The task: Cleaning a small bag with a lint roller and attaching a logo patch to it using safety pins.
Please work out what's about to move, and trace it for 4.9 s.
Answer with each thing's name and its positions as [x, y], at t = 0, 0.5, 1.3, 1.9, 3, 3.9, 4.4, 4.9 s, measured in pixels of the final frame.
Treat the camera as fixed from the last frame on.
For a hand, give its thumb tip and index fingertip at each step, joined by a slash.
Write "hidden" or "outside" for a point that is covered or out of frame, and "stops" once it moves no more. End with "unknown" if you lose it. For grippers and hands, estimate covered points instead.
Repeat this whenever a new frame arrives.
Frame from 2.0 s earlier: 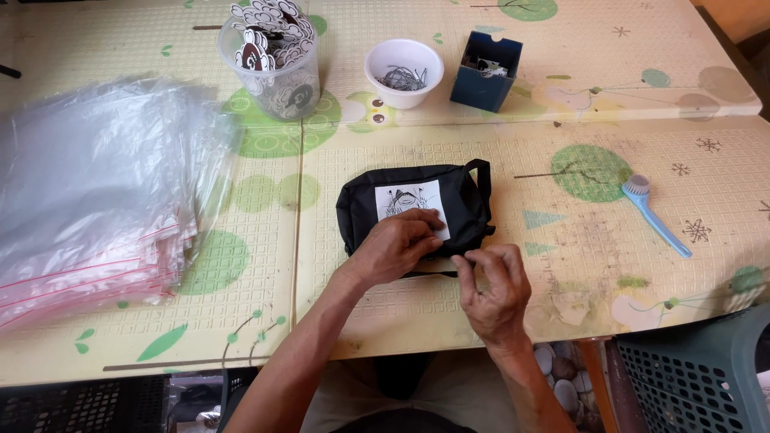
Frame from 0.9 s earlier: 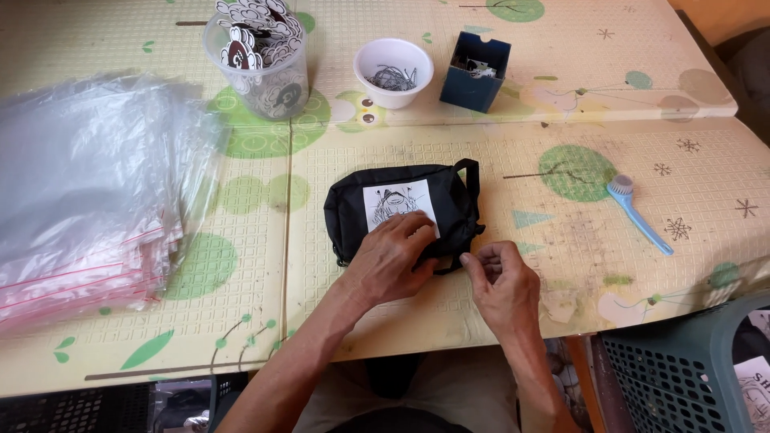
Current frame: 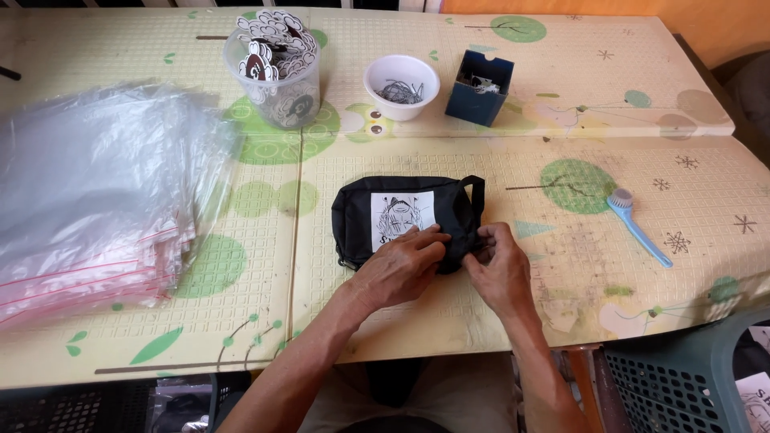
thin gray tag string: hidden hidden hidden hidden [412, 58] [411, 70] [404, 175] [396, 191]
left hand: [436, 265]/[446, 259] [437, 268]/[445, 251] [441, 271]/[438, 244] [446, 264]/[432, 241] [442, 262]/[429, 239] [442, 264]/[427, 239] [409, 179]/[396, 151] [381, 176]/[379, 171]
right hand: [467, 256]/[480, 235] [467, 256]/[461, 216] [444, 219]/[445, 213] [409, 88]/[408, 89] [413, 60]/[413, 60] [405, 47]/[409, 52] [418, 176]/[421, 161] [414, 201]/[415, 195]

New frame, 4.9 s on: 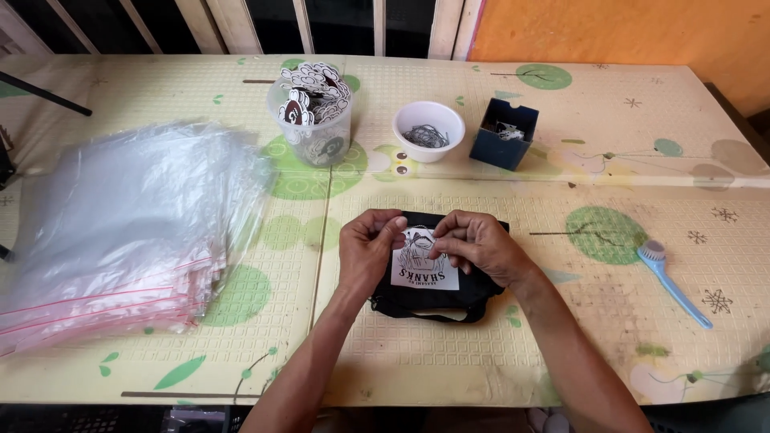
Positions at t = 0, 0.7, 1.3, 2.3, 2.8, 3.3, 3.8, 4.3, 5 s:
thin gray tag string: [417, 233] [431, 230] [430, 221] [437, 273] [439, 297] [433, 298] [445, 297] [443, 297] [455, 295]
left hand: [403, 218]/[401, 213] [424, 236]/[429, 235] [433, 217]/[433, 209] [437, 266]/[434, 236] [437, 279]/[435, 264] [426, 275]/[426, 258] [441, 290]/[436, 272] [440, 286]/[436, 274] [456, 293]/[454, 285]
right hand: [435, 244]/[435, 238] [437, 207]/[437, 218] [429, 219]/[437, 235] [437, 269]/[435, 270] [446, 292]/[435, 291] [441, 310]/[435, 313] [450, 311]/[443, 317] [449, 305]/[432, 318] [466, 287]/[460, 294]

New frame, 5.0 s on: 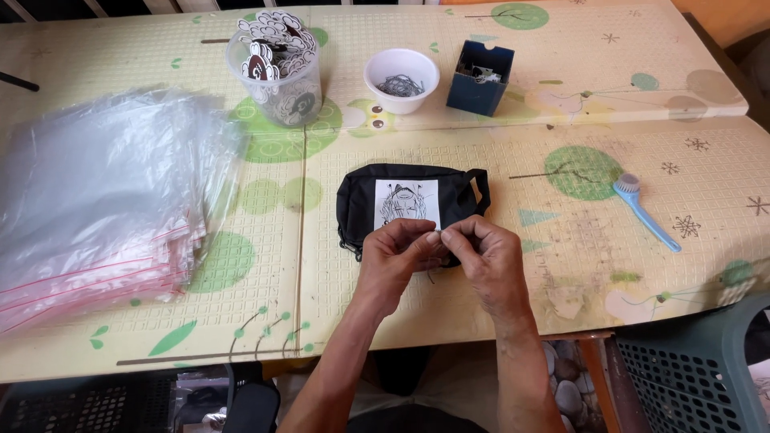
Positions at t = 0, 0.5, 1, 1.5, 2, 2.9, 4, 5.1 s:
thin gray tag string: [437, 238] [444, 240] [445, 250] [443, 269] [444, 294] [443, 283] [473, 252] [460, 240]
left hand: [438, 236]/[436, 229] [446, 242]/[444, 246] [449, 252]/[446, 257] [453, 268]/[448, 274] [439, 293]/[440, 273] [440, 276]/[436, 269] [443, 255]/[457, 253] [444, 251]/[451, 246]
right hand: [447, 229]/[441, 237] [452, 230]/[449, 240] [457, 245]/[441, 239] [450, 259]/[445, 259] [441, 303]/[443, 290] [447, 284]/[444, 283] [476, 252]/[476, 256] [467, 241]/[465, 246]

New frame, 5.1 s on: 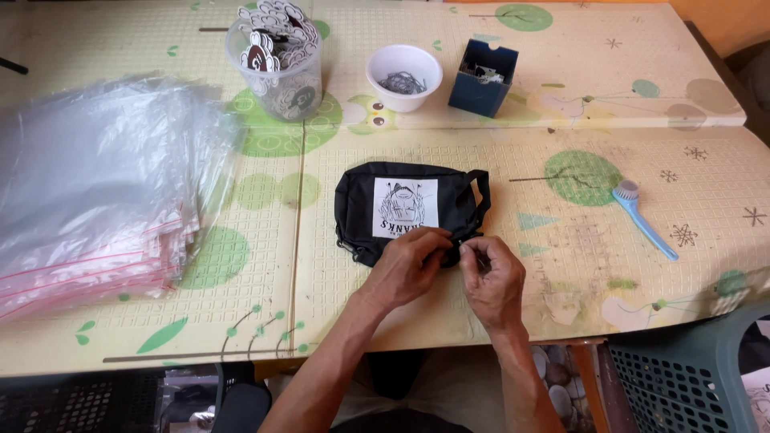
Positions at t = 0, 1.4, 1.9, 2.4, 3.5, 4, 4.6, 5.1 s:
thin gray tag string: [460, 244] [443, 240] [446, 240] [444, 245] [462, 243] [446, 234] [451, 242] [450, 246]
left hand: [443, 254]/[450, 250] [438, 253]/[436, 231] [438, 246]/[440, 233] [436, 245]/[438, 232] [433, 244]/[442, 241] [437, 253]/[444, 250] [440, 244]/[444, 241] [439, 244]/[444, 242]
right hand: [467, 245]/[465, 250] [447, 241]/[442, 247] [452, 242]/[448, 245] [449, 247]/[447, 256] [470, 243]/[466, 248] [449, 230]/[451, 232] [456, 244]/[456, 252] [451, 243]/[451, 249]

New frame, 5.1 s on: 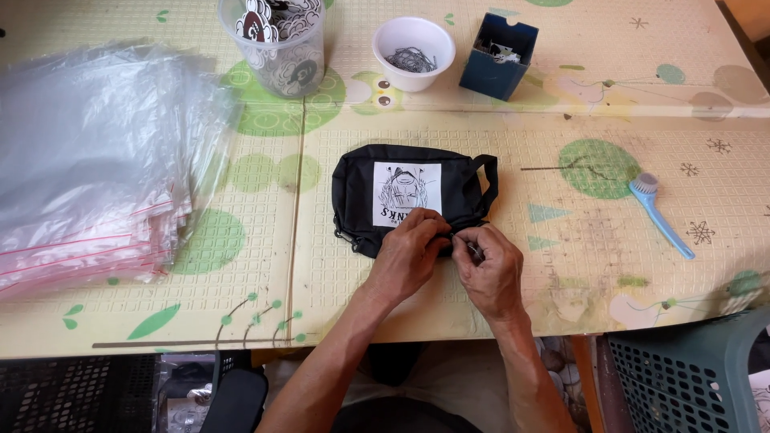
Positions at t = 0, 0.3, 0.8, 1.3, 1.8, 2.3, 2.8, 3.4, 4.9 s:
thin gray tag string: [456, 238] [457, 241] [452, 241] [451, 241] [451, 232] [449, 226] [445, 224] [453, 240] [437, 225]
left hand: [444, 236]/[449, 234] [445, 237]/[449, 236] [440, 236]/[449, 235] [443, 232]/[445, 235] [441, 221]/[439, 225] [443, 226]/[449, 213] [444, 224]/[450, 209] [439, 224]/[447, 221] [434, 219]/[431, 201]
right hand: [458, 236]/[457, 242] [457, 238]/[455, 243] [452, 240]/[452, 243] [451, 241]/[453, 240] [462, 236]/[457, 230] [453, 230]/[446, 232] [447, 232]/[439, 235] [471, 237]/[462, 237] [442, 232]/[438, 232]

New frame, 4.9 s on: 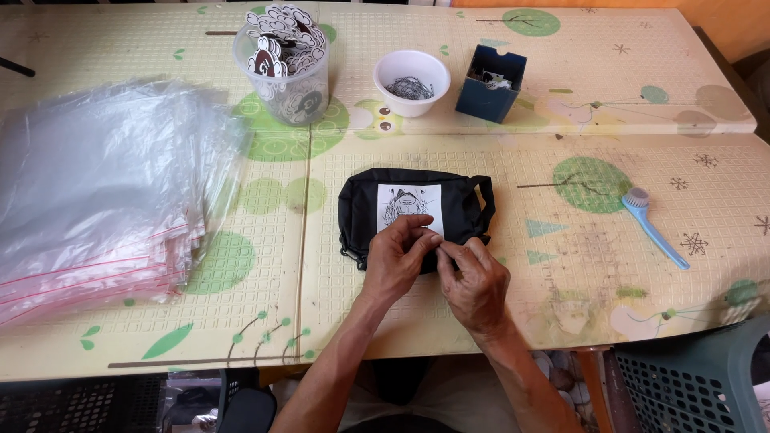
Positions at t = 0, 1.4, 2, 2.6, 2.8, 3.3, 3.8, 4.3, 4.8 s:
brown and white die-cut logo tag: hidden hidden hidden hidden [285, 14] [408, 223] [422, 220] [427, 225] [431, 230]
left hand: [436, 235]/[431, 219] [435, 230]/[426, 218] [269, 28]/[266, 25] [245, 4]/[266, 15] outside [429, 252]/[406, 212] [425, 224]/[432, 221] [422, 231]/[432, 223] [423, 237]/[432, 228]
right hand: [443, 247]/[440, 248] [442, 235]/[440, 245] [439, 236]/[441, 241] [438, 236]/[440, 240] [437, 236]/[440, 239] [446, 231]/[446, 238] stops

